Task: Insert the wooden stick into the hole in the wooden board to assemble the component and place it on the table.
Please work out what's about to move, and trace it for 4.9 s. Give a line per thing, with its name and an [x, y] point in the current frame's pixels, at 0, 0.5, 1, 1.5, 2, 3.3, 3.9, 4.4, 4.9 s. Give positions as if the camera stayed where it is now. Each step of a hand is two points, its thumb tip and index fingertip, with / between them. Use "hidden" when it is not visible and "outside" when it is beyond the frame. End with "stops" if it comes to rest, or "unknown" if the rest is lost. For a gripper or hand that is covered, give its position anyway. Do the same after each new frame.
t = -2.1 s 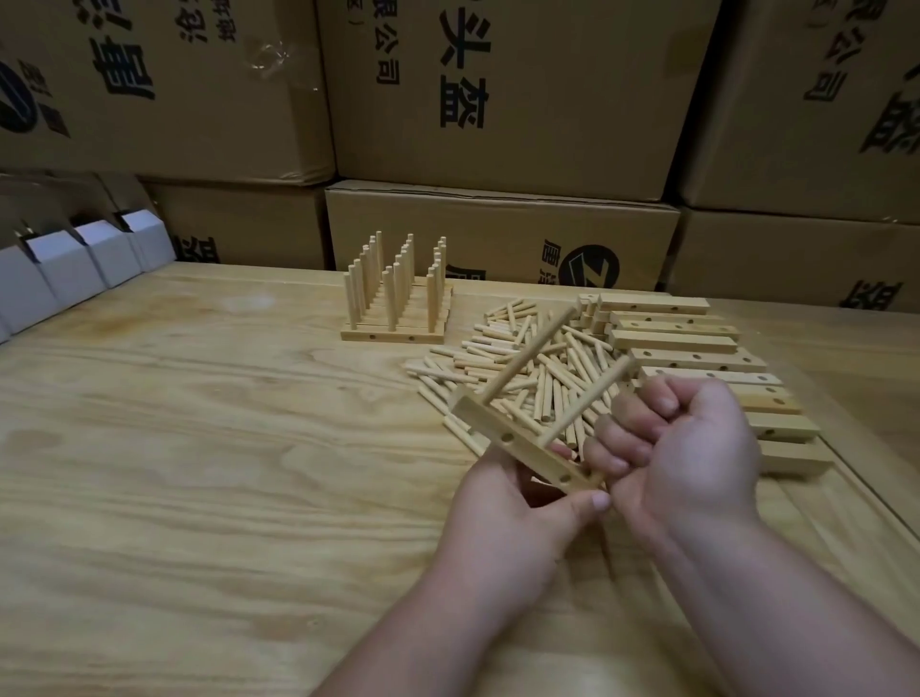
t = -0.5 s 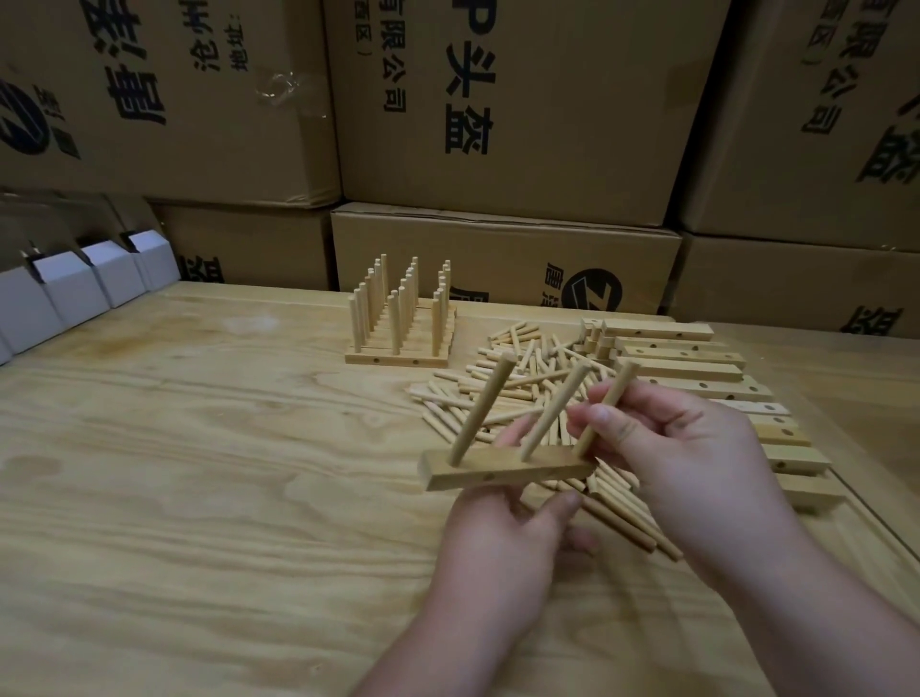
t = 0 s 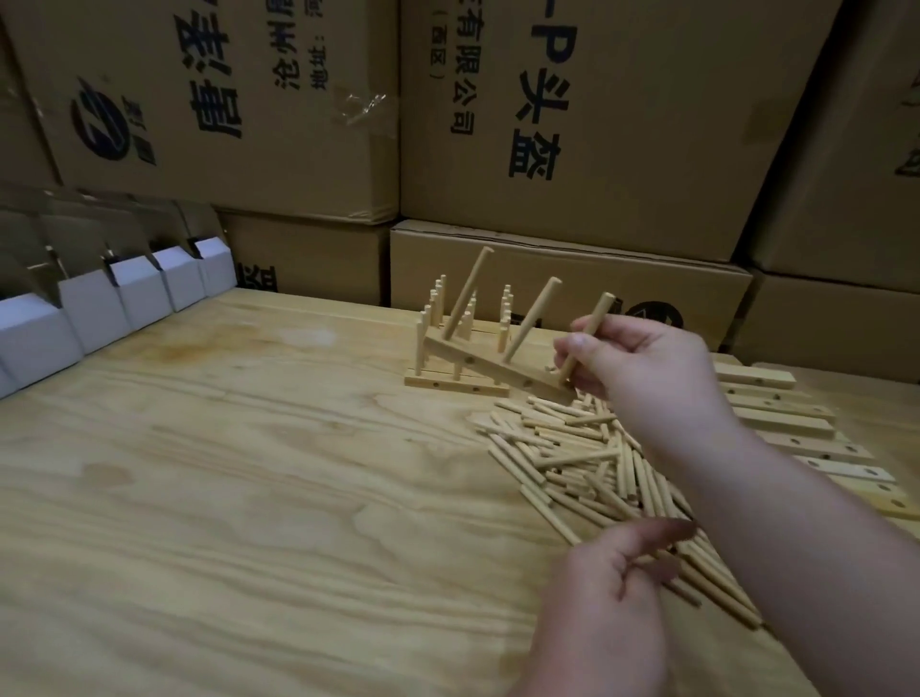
wooden bar with three pegs: [497, 371] hidden hidden hidden hidden [457, 394] stops
wooden bar with holes: hidden hidden hidden hidden hidden hidden [841, 562] [837, 560] [844, 542]

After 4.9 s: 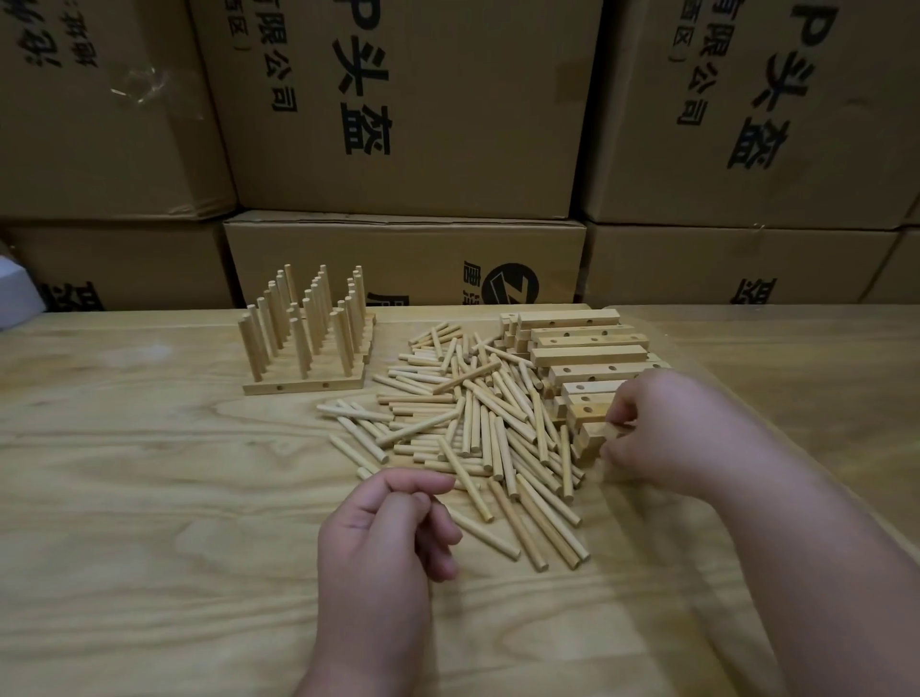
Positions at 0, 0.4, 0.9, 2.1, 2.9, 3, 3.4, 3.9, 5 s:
wooden bar with holes: [607, 444] [638, 426] [460, 464] [366, 485] [404, 508] [408, 511] [417, 515] [419, 517] [425, 568]
round wooden stick: hidden hidden hidden [449, 393] [438, 410] [441, 409] [443, 406] [445, 408] [460, 454]
left hand: [418, 505]/[451, 491] [424, 505]/[453, 487] [489, 488]/[469, 446] [336, 445]/[347, 431] [377, 442]/[409, 440] [386, 443]/[418, 437] [399, 447]/[434, 436] [405, 445]/[443, 438] [384, 444]/[451, 495]
right hand: [599, 448]/[612, 431] [578, 384]/[607, 377] [455, 372]/[472, 397] [485, 429]/[475, 443] [478, 385]/[467, 387] [480, 383]/[468, 382] [478, 382]/[467, 384] [469, 391]/[462, 403] [436, 464]/[432, 451]

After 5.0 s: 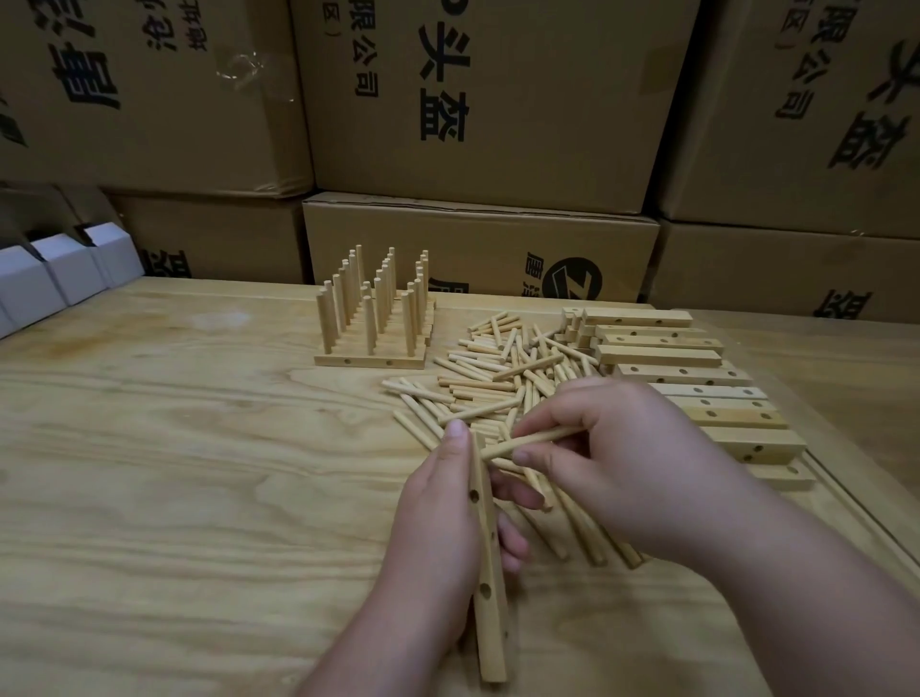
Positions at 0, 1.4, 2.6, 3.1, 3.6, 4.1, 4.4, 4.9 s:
wooden bar with holes: [487, 546] [473, 558] [433, 590] [422, 572] [438, 607] [433, 614] [429, 603] [406, 460]
round wooden stick: [533, 440] [523, 477] [490, 494] [476, 489] [492, 512] [488, 515] [487, 507] [472, 382]
left hand: [457, 422]/[515, 479] [480, 424]/[506, 498] [456, 460]/[467, 513] [428, 433]/[466, 505] [466, 467]/[472, 532] [462, 470]/[484, 536] [455, 459]/[476, 528] [395, 432]/[432, 463]
right hand: [509, 446]/[505, 434] [509, 464]/[505, 493] [473, 477]/[495, 531] [465, 489]/[484, 513] [475, 502]/[481, 543] [466, 500]/[466, 544] [467, 495]/[471, 540] [554, 388]/[539, 403]

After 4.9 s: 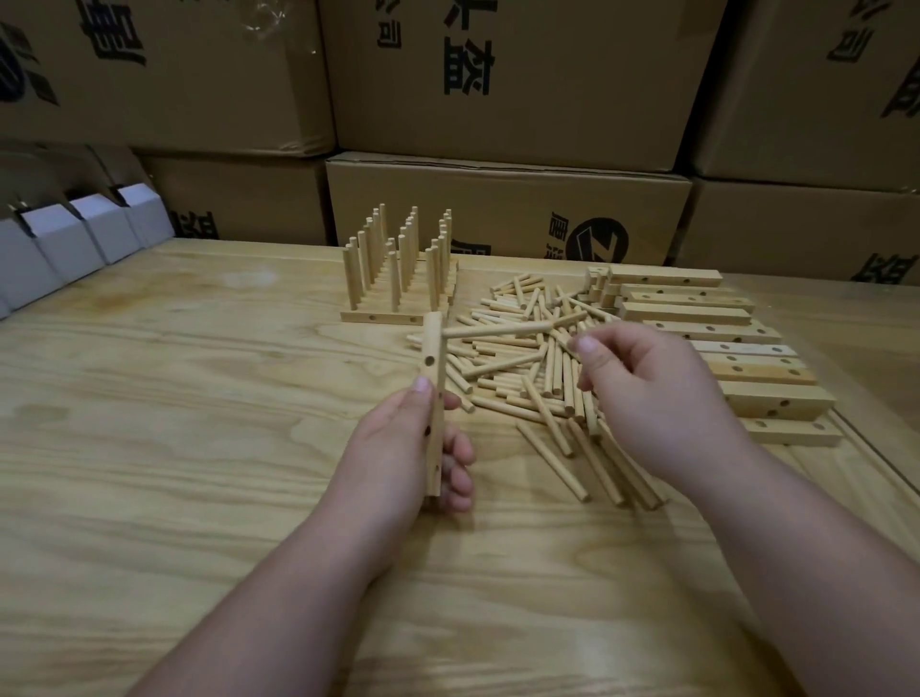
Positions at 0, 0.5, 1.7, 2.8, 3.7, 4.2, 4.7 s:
wooden bar with holes: [433, 402] [427, 401] [460, 418] [479, 410] [456, 408] [440, 400] [402, 395]
round wooden stick: [497, 329] [485, 324] [533, 345] [556, 352] [523, 329] [495, 312] [425, 296]
round wooden stick: [552, 460] [547, 448] [519, 420] [542, 423] [526, 401] [504, 383] [447, 353]
round wooden stick: [546, 415] [546, 415] hidden hidden [539, 421] [540, 427] [506, 422]
left hand: [423, 375]/[458, 406] [416, 370]/[454, 403] [451, 387]/[483, 442] [479, 394]/[493, 446] [450, 381]/[484, 421] [423, 381]/[468, 413] [384, 374]/[430, 394]
right hand: [579, 334]/[564, 349] [543, 429]/[559, 449] [483, 427]/[492, 424] [501, 415]/[507, 433] [518, 421]/[560, 438] [526, 418]/[555, 436] [505, 422]/[517, 423]

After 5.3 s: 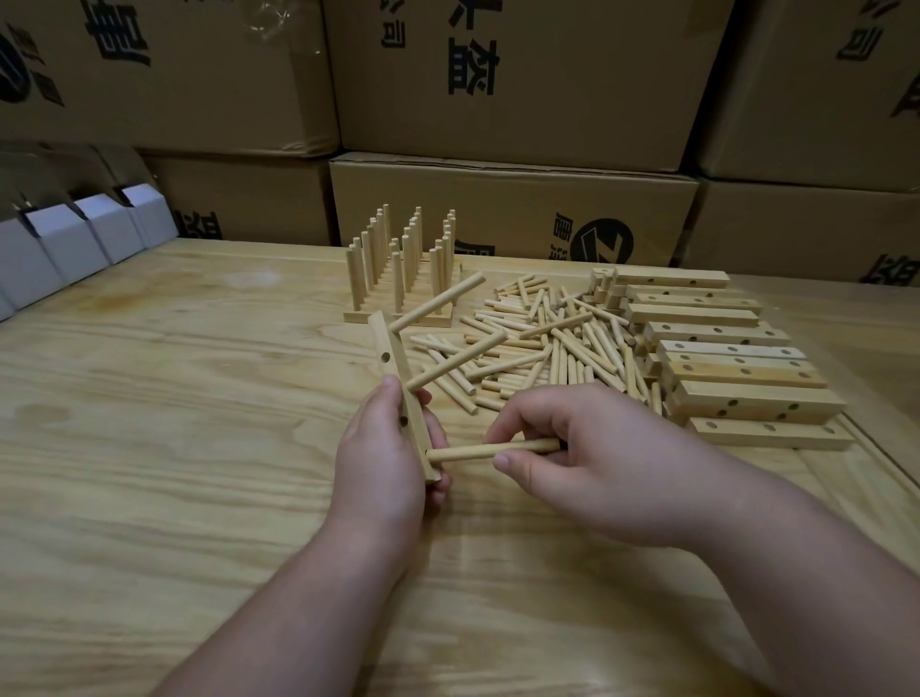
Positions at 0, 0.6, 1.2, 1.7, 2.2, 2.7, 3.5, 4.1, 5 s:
wooden bar with holes: [405, 395] [431, 393] [431, 398] [437, 397] [428, 397] [443, 373] [402, 290] [383, 323] [388, 323]
round wooden stick: [437, 302] [494, 305] [488, 309] [493, 310] [473, 303] [396, 287] [350, 234] [338, 285] [345, 283]
round wooden stick: [456, 361] [499, 379] [496, 381] [501, 379] [489, 374] [459, 309] [407, 242] [385, 287] [393, 286]
round wooden stick: [494, 450] [502, 461] [502, 463] [512, 458] [505, 457] [527, 326] [461, 246] [433, 288] [437, 289]
left hand: [381, 376]/[431, 397] [422, 372]/[480, 396] [414, 382]/[476, 392] [423, 379]/[477, 387] [408, 383]/[473, 399] [451, 370]/[458, 362] [451, 385]/[459, 363] [461, 407]/[465, 372] [457, 403]/[465, 369]
right hand: [491, 460]/[488, 455] [459, 467]/[466, 466] [457, 467]/[466, 472] [465, 464]/[473, 475] [458, 460]/[469, 465] [516, 364]/[540, 316] [463, 289]/[463, 280] [439, 320]/[441, 321] [436, 319]/[445, 320]

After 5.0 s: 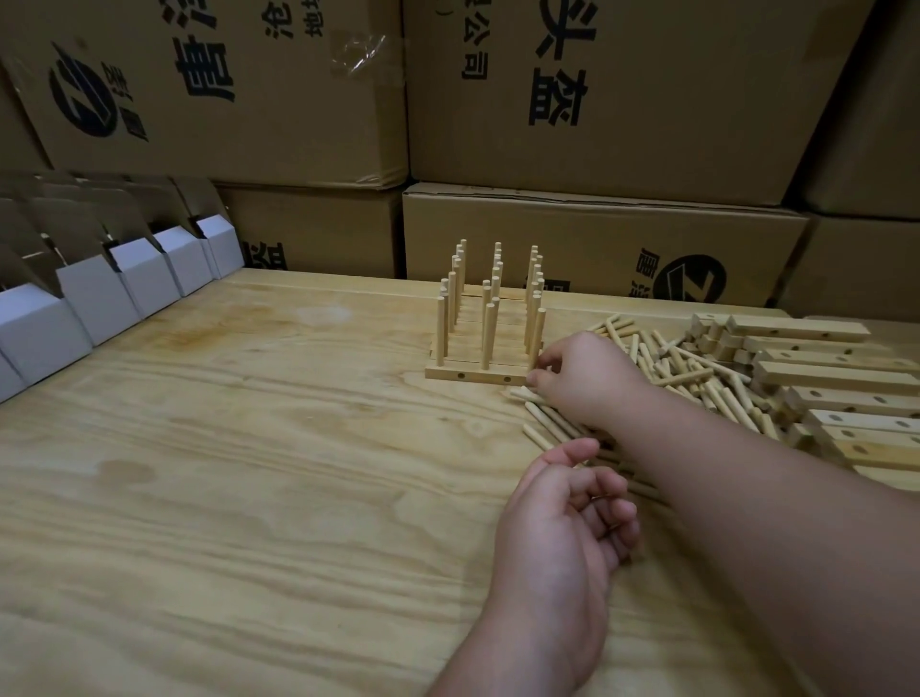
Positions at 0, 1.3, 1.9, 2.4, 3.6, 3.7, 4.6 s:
wooden bar with holes: [482, 375] [506, 382] stops
round wooden stick: [440, 332] [464, 337] stops
round wooden stick: [489, 335] [508, 341] stops
round wooden stick: [536, 339] [555, 345] stops
wooden bar with holes: hidden outside outside [862, 569] [705, 512] [710, 518] [688, 511]
small bunch of wooden sticks: hidden hidden hidden hidden [733, 525] [737, 531] [702, 564]
left hand: [594, 489]/[600, 447] [622, 493]/[619, 453] [639, 503]/[631, 458] [750, 537]/[742, 521] [608, 470]/[665, 465] [614, 472]/[663, 461] [589, 465]/[628, 454]
right hand: [531, 370]/[536, 369] [839, 501]/[854, 443] [883, 399]/[870, 368] [736, 421]/[721, 412] [693, 456]/[745, 496] [701, 467]/[749, 507] [655, 522]/[681, 565]

